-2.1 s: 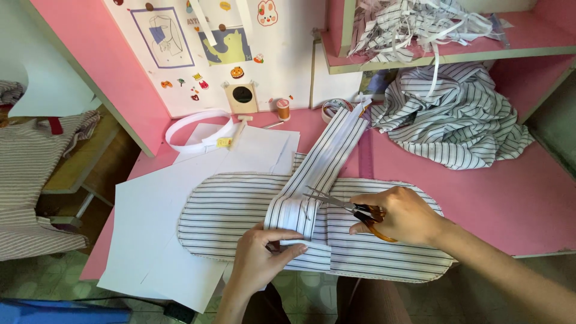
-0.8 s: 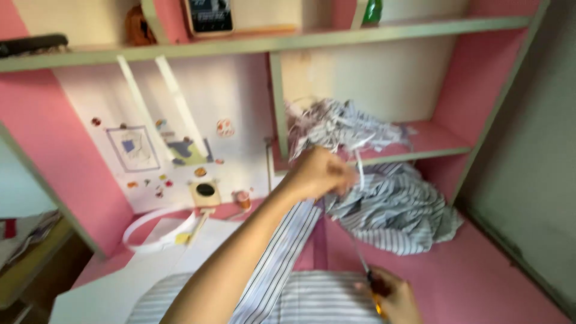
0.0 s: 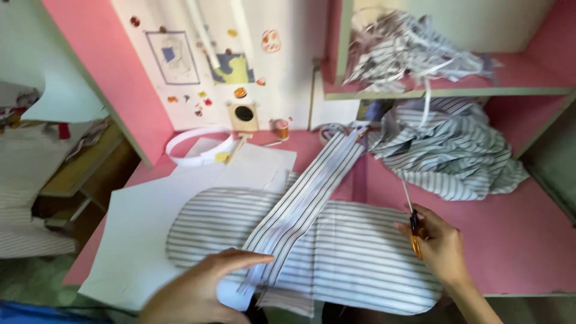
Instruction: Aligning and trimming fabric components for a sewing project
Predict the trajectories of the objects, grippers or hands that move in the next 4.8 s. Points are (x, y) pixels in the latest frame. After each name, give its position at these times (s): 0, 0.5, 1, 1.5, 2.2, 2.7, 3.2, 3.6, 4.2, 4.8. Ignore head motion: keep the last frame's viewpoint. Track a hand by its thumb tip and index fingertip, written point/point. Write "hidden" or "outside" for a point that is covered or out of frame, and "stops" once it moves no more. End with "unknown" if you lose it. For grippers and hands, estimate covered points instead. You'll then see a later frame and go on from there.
orange-handled scissors: (413, 219) (321, 260) (329, 253) (361, 278) (344, 273) stops
oval striped fabric panel with tabs: (297, 250) (283, 256) stops
left hand: (253, 321)/(276, 259) (274, 287)/(272, 279) (288, 257)/(266, 277) (297, 272)/(288, 283) stops
right hand: (401, 232)/(404, 210) (305, 273)/(308, 258) (312, 275)/(316, 254) (350, 310)/(349, 273) (337, 306)/(332, 270) (339, 305)/(335, 278) (337, 300)/(340, 292) (335, 301)/(335, 290) (337, 301)/(337, 287) (338, 302)/(338, 286)

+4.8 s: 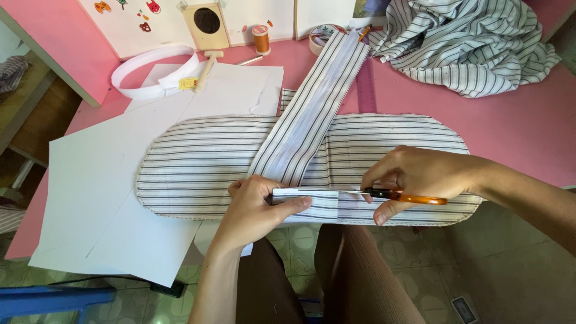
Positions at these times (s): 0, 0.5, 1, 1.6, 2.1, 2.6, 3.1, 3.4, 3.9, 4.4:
orange-handled scissors: (378, 193) (379, 194) (381, 195) (375, 196) (374, 197) (366, 198) (365, 199) (366, 196) (368, 197) (357, 197)
left hand: (314, 202)/(307, 211) (314, 203)/(310, 206) (313, 204)/(303, 212) (308, 205)/(302, 210) (310, 206)/(305, 211) (310, 205)/(305, 212) (311, 204)/(290, 221) (292, 197)/(270, 226) (291, 196)/(265, 223) (291, 200)/(264, 225)
right hand: (374, 224)/(369, 208) (375, 226)/(382, 210) (379, 228)/(377, 214) (364, 229)/(368, 210) (366, 230)/(367, 211) (356, 232)/(355, 208) (358, 235)/(359, 212) (361, 229)/(357, 209) (358, 228)/(367, 212) (341, 231)/(353, 214)

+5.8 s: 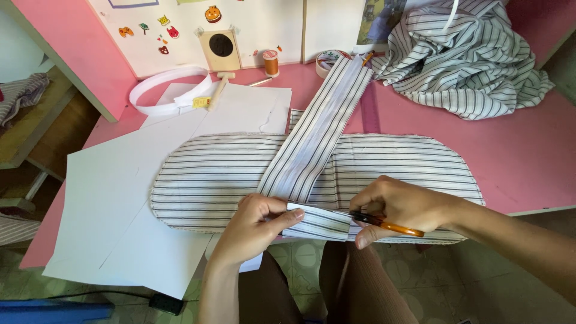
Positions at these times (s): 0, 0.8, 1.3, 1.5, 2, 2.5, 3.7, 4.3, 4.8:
orange-handled scissors: (364, 217) (357, 216) (408, 146) (434, 147) (448, 127) (435, 130) (440, 126) stops
long striped zipper strip: (319, 129) (319, 129) (319, 129) (319, 129) (319, 129) (319, 129) (311, 141) (322, 136) (322, 142)
thin fabric trimming: (328, 206) (328, 206) (328, 206) (328, 206) (356, 164) outside hidden hidden hidden
left hand: (301, 215)/(273, 239) (303, 216)/(271, 236) (276, 199)/(289, 193) (303, 204)/(309, 177) (331, 164)/(325, 178) outside (282, 208)/(266, 208) (289, 195)/(261, 223) (294, 210)/(286, 235)
right hand: (353, 248)/(357, 233) (346, 249)/(350, 231) (391, 174)/(408, 149) (416, 172)/(441, 141) (465, 135)/(452, 134) (448, 142)/(449, 134) (337, 254)/(332, 237) (330, 223)/(338, 212) (332, 223)/(338, 217)

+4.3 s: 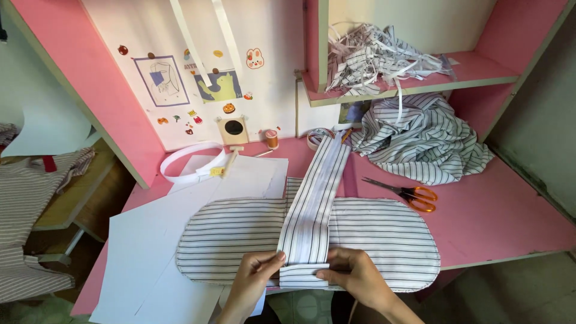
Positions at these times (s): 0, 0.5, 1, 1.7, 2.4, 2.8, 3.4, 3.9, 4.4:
left hand: (285, 254)/(264, 276) (288, 266)/(283, 286) (286, 269)/(288, 275) (285, 267)/(289, 266) (285, 265)/(288, 261) (286, 269)/(289, 259) (289, 277)/(284, 260) (285, 271)/(284, 258) (286, 272)/(286, 266)
right hand: (317, 276)/(323, 267) (317, 276)/(322, 271) (320, 272)/(320, 266) (315, 268)/(310, 256) (317, 267)/(317, 261) (316, 268)/(315, 263) (317, 268)/(317, 269) stops

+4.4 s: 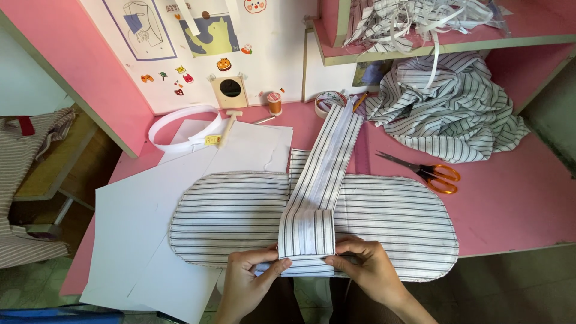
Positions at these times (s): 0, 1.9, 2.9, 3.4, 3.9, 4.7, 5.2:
long striped zipper strip: (321, 177) (320, 155) stops
white tape strip: (187, 13) (187, 13) outside outside outside (271, 265) (243, 266)
left hand: (289, 262)/(290, 254) (187, 43)/(176, 27) (150, 20)/(163, 30) (144, 32)/(145, 35) (145, 60)/(151, 63) (309, 260)/(306, 257) (281, 257)/(288, 240)
right hand: (325, 262)/(325, 257) (404, 192)/(401, 175) (431, 180)/(434, 174) unknown

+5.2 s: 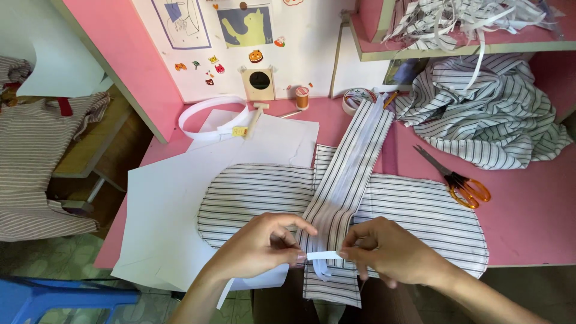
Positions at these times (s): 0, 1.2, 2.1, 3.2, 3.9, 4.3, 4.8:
long striped zipper strip: (347, 176) (347, 176) (366, 178) (362, 179) (361, 180) stops
white tape strip: (270, 263) (363, 253) (362, 272) (347, 267) (360, 269) (360, 270) (351, 269)
left hand: (308, 257)/(315, 241) (284, 240)/(286, 221) (327, 246)/(328, 246) (323, 252)/(325, 243) (314, 248)/(314, 234) (314, 247)/(315, 237) (340, 261)/(310, 243)
right hand: (338, 253)/(345, 264) (341, 237)/(346, 253) (348, 267)/(348, 275) (337, 263)/(348, 278) (353, 270)/(350, 255) (351, 273)/(343, 262) (351, 270)/(368, 248)

